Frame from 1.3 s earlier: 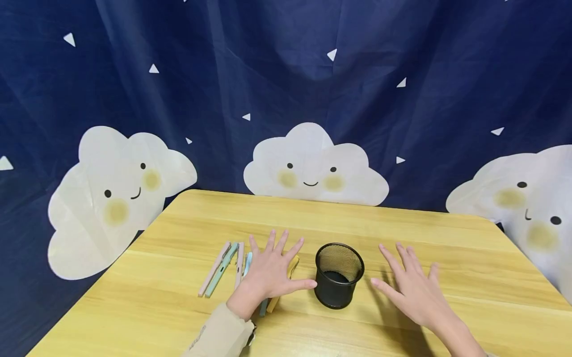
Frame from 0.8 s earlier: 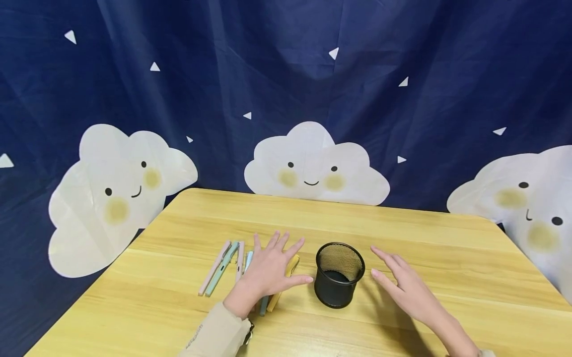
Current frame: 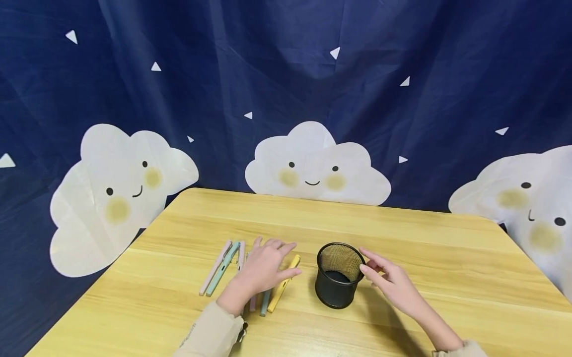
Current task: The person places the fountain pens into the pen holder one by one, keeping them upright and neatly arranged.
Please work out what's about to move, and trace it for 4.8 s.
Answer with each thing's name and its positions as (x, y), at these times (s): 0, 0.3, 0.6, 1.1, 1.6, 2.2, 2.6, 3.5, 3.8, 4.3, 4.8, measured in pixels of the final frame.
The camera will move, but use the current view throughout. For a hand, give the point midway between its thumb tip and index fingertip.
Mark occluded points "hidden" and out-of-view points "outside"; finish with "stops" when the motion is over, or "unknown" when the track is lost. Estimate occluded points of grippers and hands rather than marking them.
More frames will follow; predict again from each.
left hand: (297, 258) (292, 258) (288, 255) (275, 254) (258, 249) (237, 245) (225, 247) (224, 253) (223, 257) stops

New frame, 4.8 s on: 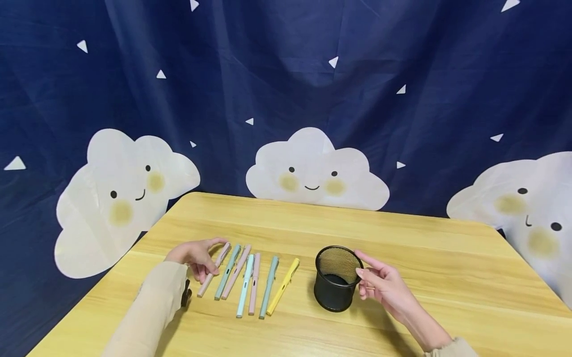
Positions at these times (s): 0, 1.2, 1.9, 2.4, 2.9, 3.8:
pale pink fountain pen: (214, 270) (212, 256) (216, 248) (224, 246) (231, 243) (245, 245)
left hand: (220, 259) (219, 241) (222, 233) (228, 229) (235, 227) (251, 228)

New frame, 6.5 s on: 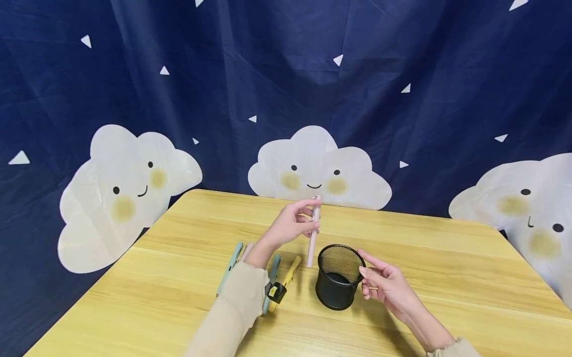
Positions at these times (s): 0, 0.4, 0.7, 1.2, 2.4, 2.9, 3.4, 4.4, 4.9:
pale pink fountain pen: (314, 231) (325, 232) (332, 233) (336, 238) (338, 255) (340, 262) (340, 268) stops
left hand: (321, 214) (330, 214) (337, 216) (339, 217) (345, 236) (347, 246) stops

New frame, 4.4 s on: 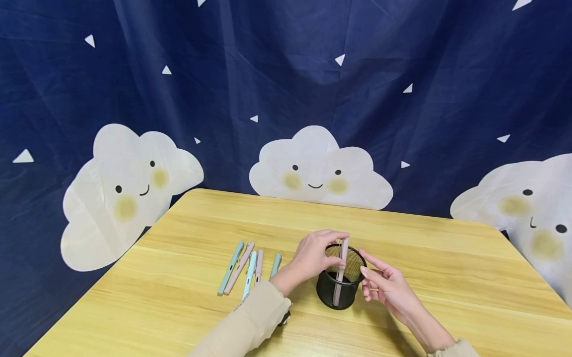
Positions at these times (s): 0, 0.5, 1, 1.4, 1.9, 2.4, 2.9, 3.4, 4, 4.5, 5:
left hand: (347, 250) (347, 248) (346, 248) (347, 248) (341, 246) (333, 244) (322, 243) (314, 243) (303, 241) (292, 237) (280, 232)

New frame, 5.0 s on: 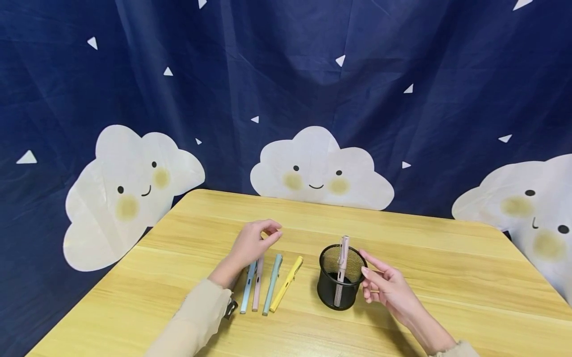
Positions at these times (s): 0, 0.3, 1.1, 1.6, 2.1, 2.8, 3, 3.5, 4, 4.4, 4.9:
left hand: (280, 232) (272, 229) (254, 225) (250, 229) (244, 234) (240, 244) (239, 247) (240, 252) stops

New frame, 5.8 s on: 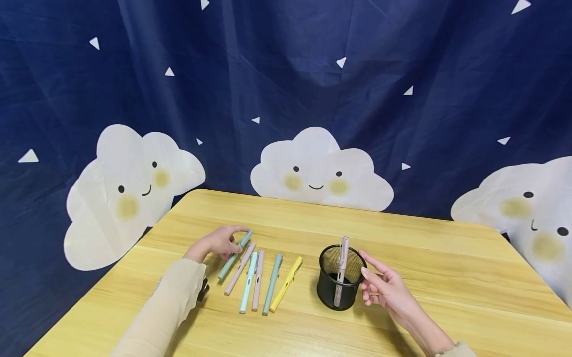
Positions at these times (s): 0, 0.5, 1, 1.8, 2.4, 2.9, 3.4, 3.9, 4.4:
teal green fountain pen: (235, 255) (235, 250) (240, 240) (255, 232) (264, 230) (271, 229) (279, 231) (288, 228) (298, 226)
left hand: (242, 241) (242, 236) (246, 229) (258, 223) (269, 223) (275, 219) (282, 219) (290, 217) (300, 213)

